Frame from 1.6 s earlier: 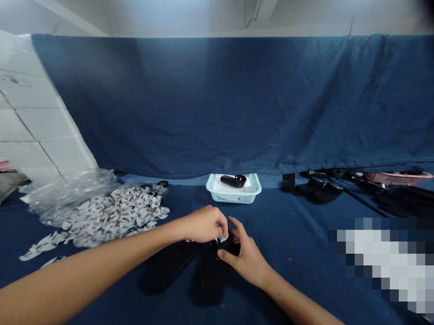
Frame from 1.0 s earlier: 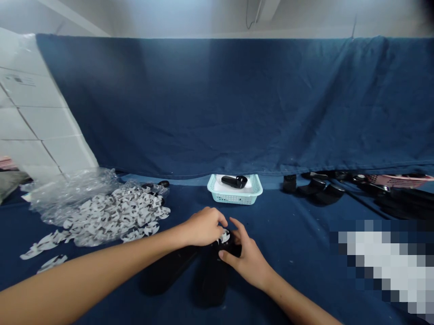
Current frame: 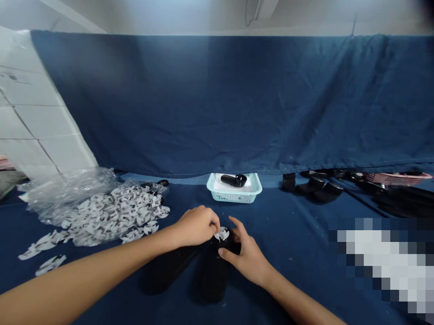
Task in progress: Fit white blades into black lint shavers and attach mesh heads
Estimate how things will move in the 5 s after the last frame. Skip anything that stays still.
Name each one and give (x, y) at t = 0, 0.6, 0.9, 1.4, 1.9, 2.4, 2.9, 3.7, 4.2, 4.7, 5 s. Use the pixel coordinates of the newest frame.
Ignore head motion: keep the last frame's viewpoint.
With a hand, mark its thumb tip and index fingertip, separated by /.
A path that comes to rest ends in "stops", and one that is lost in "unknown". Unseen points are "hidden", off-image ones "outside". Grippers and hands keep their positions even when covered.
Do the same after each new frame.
left hand: (211, 227)/(220, 235) (219, 229)/(226, 238) (217, 231)/(225, 241) (213, 227)/(221, 233) (214, 230)/(217, 239) (213, 237)/(220, 245) (213, 232)/(217, 238) (229, 241)/(226, 227) (217, 243)/(214, 223) (229, 245)/(229, 229) (222, 248)/(229, 226)

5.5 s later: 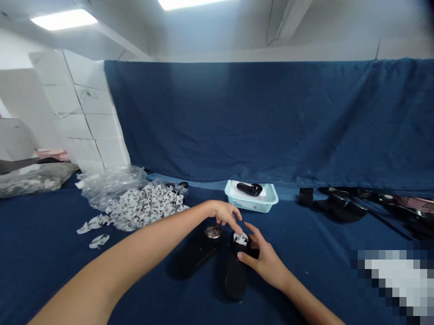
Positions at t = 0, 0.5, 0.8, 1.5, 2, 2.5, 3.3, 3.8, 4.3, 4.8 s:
black lint shaver: (237, 268) (236, 272) (238, 269) (236, 272) (240, 265) (241, 265) (239, 264) (239, 258) (237, 246) (239, 261)
round metal mesh head: (184, 185) (184, 185) (184, 185) (184, 185) (184, 185) (184, 185) (184, 185) (186, 185) (188, 185) (212, 182)
left hand: (243, 237)/(243, 223) (243, 243)/(255, 231) (247, 229)/(249, 220) (212, 229)/(214, 228) (176, 210)/(175, 209) (161, 207)/(163, 205) (181, 192)/(179, 189) (195, 183)/(193, 180) (197, 182)/(195, 179) (216, 178)/(215, 183)
right hand: (241, 254)/(244, 224) (240, 259)/(242, 224) (242, 256)/(242, 234) (241, 257)/(237, 236) (243, 252)/(243, 231) (241, 249)/(240, 233) (242, 249)/(244, 236) (243, 251)/(241, 232) (243, 252)/(240, 229) (245, 251)/(242, 229)

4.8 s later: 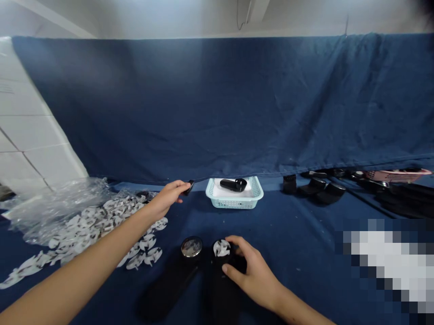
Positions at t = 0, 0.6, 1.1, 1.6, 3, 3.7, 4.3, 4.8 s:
black lint shaver: (224, 285) (220, 295) (225, 279) (225, 273) (235, 261) (222, 276) (233, 267) (223, 273)
round metal mesh head: (188, 188) (213, 237) (222, 243) (217, 240) (217, 243) (203, 263) (217, 247) (208, 259)
left hand: (190, 184)/(192, 189) (215, 253)/(211, 240) (224, 262)/(234, 229) (222, 258)/(230, 227) (219, 260)/(230, 228) (217, 244)/(214, 261) (216, 272)/(226, 226) (218, 263)/(212, 270)
right hand: (230, 269)/(226, 242) (227, 273)/(228, 240) (232, 261)/(235, 235) (241, 239)/(240, 226) (244, 268)/(244, 233) (228, 296)/(217, 280) (246, 271)/(242, 236) (233, 299)/(227, 273)

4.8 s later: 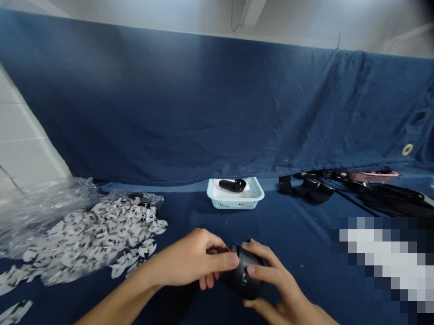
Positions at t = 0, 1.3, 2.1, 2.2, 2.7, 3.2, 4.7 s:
black lint shaver: (244, 274) (254, 260) (267, 287) (267, 290) (256, 278) (250, 272) (248, 287)
round metal mesh head: (229, 261) (238, 246) (241, 250) (242, 256) (236, 243) (234, 247) (234, 254)
left hand: (241, 264)/(231, 272) (240, 257)/(241, 227) outside/(262, 289) outside/(265, 280) (244, 267)/(237, 211) (242, 271)/(244, 225) (245, 262)/(239, 245)
right hand: (252, 300)/(249, 274) (257, 283)/(261, 248) (270, 244)/(249, 238) (272, 248)/(252, 237) (266, 247)/(252, 235) (262, 252)/(251, 236) (263, 262)/(244, 240)

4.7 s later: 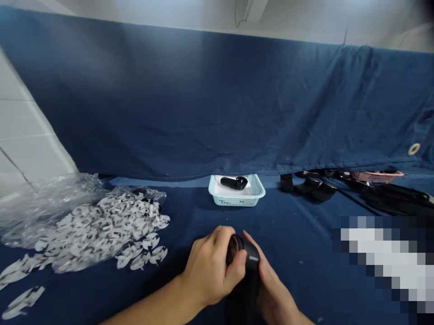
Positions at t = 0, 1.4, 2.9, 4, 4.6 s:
black lint shaver: (247, 278) (259, 258) (252, 259) (250, 267) (247, 277)
black lint shaver: (179, 291) (179, 291) (207, 275) (206, 277) (202, 279)
round metal mesh head: (234, 247) (245, 229) (241, 230) (248, 234) (242, 246)
left hand: (244, 255)/(239, 239) (197, 276)/(195, 230) (230, 266)/(229, 250) (230, 261)/(227, 249) (237, 281)/(227, 253)
right hand: (261, 256)/(244, 235) (263, 232)/(243, 253) (256, 237)/(235, 256) (254, 248)/(238, 258) (250, 259)/(232, 257)

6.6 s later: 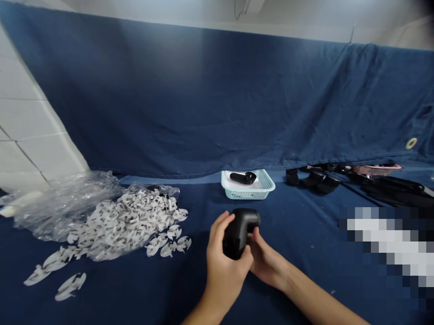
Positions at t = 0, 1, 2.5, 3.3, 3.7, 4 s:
black lint shaver: (237, 233) (219, 229) stops
black lint shaver: (243, 178) (241, 176) (242, 213) stops
left hand: (242, 244)/(233, 217) (220, 227)/(217, 219) (234, 238)/(236, 230) (232, 244)/(244, 233) (233, 245)/(245, 233) (235, 249)/(246, 235)
right hand: (252, 229)/(235, 235) (247, 175)/(249, 171) (255, 195)/(243, 178) stops

